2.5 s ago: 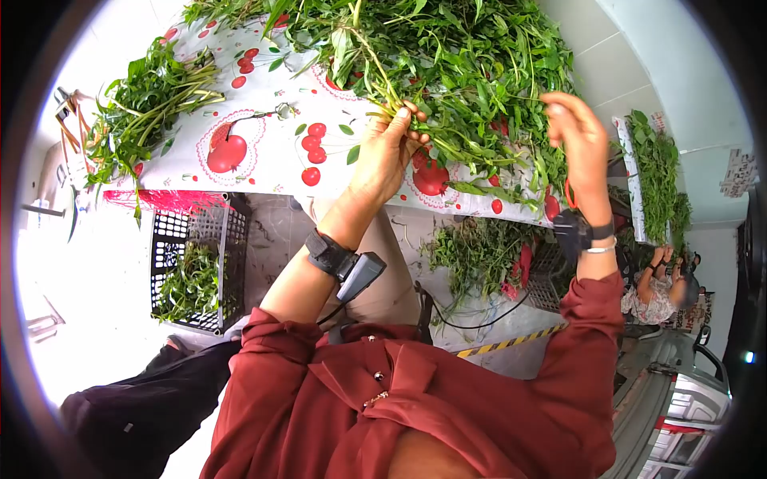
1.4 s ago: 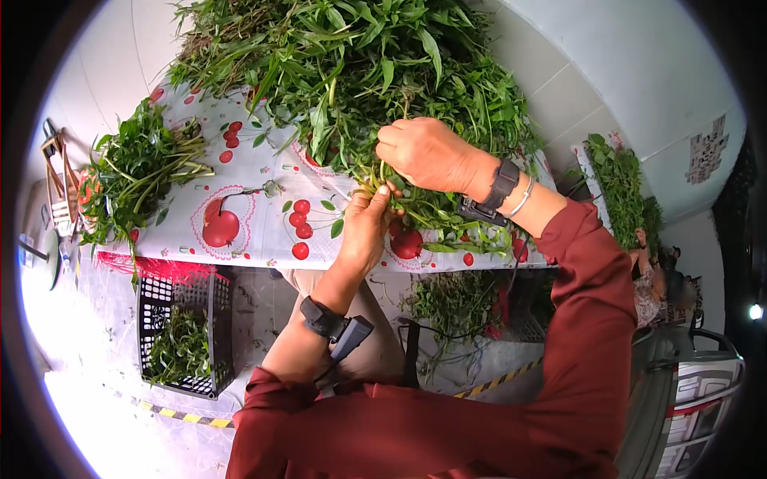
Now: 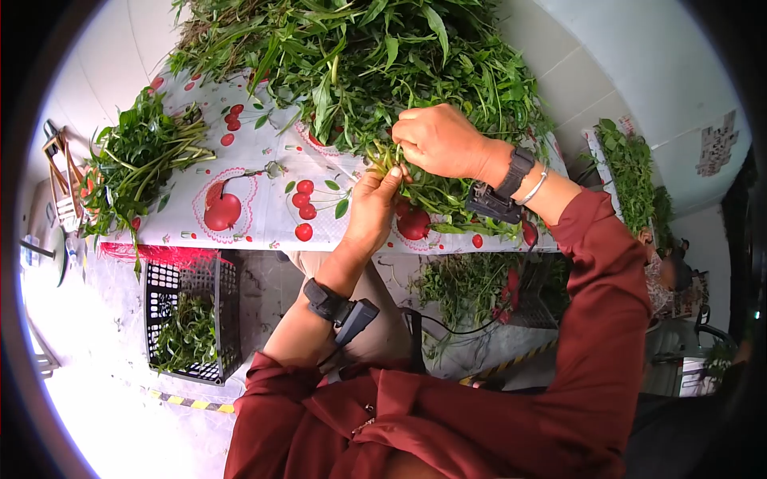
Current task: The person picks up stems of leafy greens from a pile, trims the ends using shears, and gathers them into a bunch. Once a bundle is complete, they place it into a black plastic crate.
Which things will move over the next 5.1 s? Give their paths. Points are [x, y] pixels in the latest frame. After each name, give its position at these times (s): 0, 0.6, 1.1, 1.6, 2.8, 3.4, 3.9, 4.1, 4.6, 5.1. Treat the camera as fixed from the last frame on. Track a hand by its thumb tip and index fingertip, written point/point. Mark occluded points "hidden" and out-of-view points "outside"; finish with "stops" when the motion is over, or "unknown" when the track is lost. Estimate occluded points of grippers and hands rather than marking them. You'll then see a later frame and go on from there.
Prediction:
long leafy green stem: hidden hidden hidden hidden hidden [460, 95] [470, 101] [484, 116] [518, 173] [509, 240]
left hand: [397, 168]/[404, 174] [386, 164]/[393, 165] [378, 161]/[388, 167] [380, 161]/[390, 170] [380, 162]/[388, 164] [380, 162]/[389, 169] [384, 165]/[392, 174] [381, 162]/[390, 171] [383, 162]/[391, 169] [383, 163]/[391, 162]
right hand: [407, 143]/[409, 140] [480, 71]/[479, 68] [478, 155]/[476, 139] [470, 126]/[466, 124] [541, 126]/[539, 118] [475, 94]/[480, 91] [496, 126]/[496, 125] [523, 141]/[523, 136] [530, 165]/[527, 146] [529, 222]/[536, 228]

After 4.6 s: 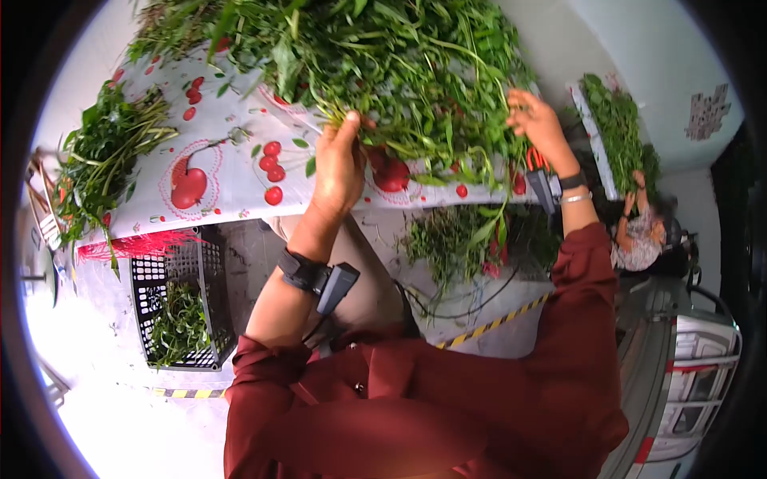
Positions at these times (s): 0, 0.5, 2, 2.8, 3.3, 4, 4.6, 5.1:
bunch of leafy green stems: [401, 141] [401, 141] [397, 142] [394, 139] [405, 143] [407, 147] [420, 148] [417, 147]
long leafy green stem: [501, 120] [495, 191] [370, 108] hidden hidden hidden hidden hidden
left hand: [352, 112]/[361, 119] [353, 113]/[361, 112] [363, 114]/[371, 106] [364, 115]/[373, 113] [370, 117]/[379, 115] [369, 118]/[379, 119] [376, 123]/[385, 122] [375, 121]/[382, 122]
right hand: [514, 112]/[509, 92] [516, 172]/[523, 177] [377, 116]/[380, 120] [366, 96]/[343, 80] [432, 22]/[433, 17] [386, 105]/[372, 94] [398, 112]/[409, 107] [430, 40]/[431, 35]

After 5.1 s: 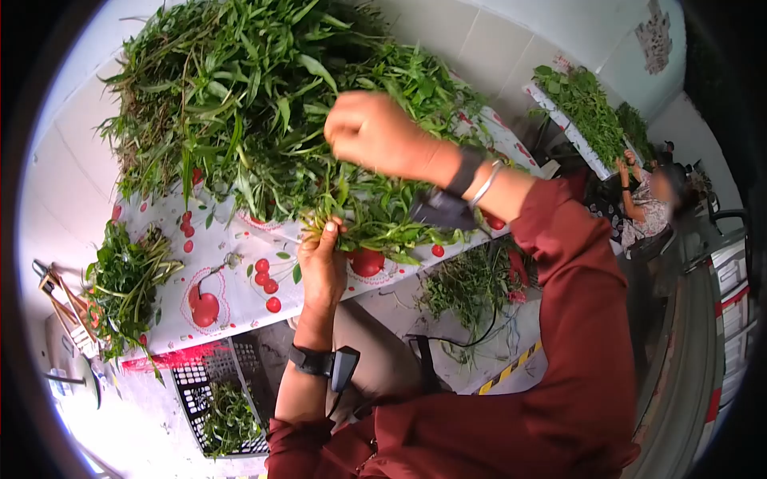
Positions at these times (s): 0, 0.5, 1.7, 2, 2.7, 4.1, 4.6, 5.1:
bunch of leafy green stems: [374, 232] [368, 232] [367, 228] [369, 229] [362, 231] [371, 218] [360, 222] [355, 233]
long leafy green stem: hidden hidden [380, 111] [449, 90] [331, 197] [380, 202] hidden hidden
left hand: [330, 223]/[338, 221] [325, 222]/[332, 211] [321, 219]/[328, 215] [321, 221]/[323, 216] [329, 221]/[332, 207] [303, 221]/[310, 212] [306, 221]/[311, 216] [317, 221]/[324, 216]
right hand: [339, 142]/[338, 136] [316, 199]/[316, 202] [411, 115]/[414, 117] [484, 108]/[483, 107] [354, 204]/[356, 201] [446, 208]/[446, 195] [456, 192]/[453, 174] [300, 223]/[281, 219]

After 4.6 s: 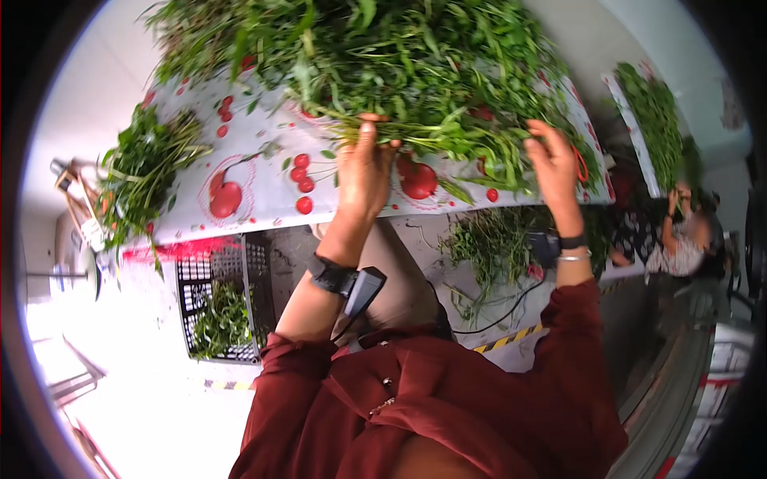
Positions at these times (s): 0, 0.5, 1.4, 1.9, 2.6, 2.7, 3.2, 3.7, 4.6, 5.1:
bunch of leafy green stems: [425, 139] [417, 148] [439, 152] [439, 150] [436, 155] [441, 155] [438, 148] [441, 142] [446, 145] [448, 150]
long leafy green stem: hidden hidden hidden hidden hidden hidden hidden [484, 57] [559, 73] [550, 77]
left hand: [366, 123]/[372, 119] [378, 125]/[387, 123] [393, 131]/[399, 124] [400, 132]/[408, 130] [395, 129]/[402, 129] [399, 132]/[403, 131] [380, 124]/[394, 129] [382, 126]/[394, 131] [388, 125]/[391, 126] [394, 129]/[398, 124]
right hand: [529, 143]/[531, 124] [365, 118]/[343, 109] [395, 111]/[398, 104] [409, 109]/[422, 106] [410, 111]/[414, 98] [408, 101]/[406, 87] [537, 36]/[547, 41] [497, 70]/[514, 84] [576, 117]/[575, 122] [591, 148]/[595, 156]

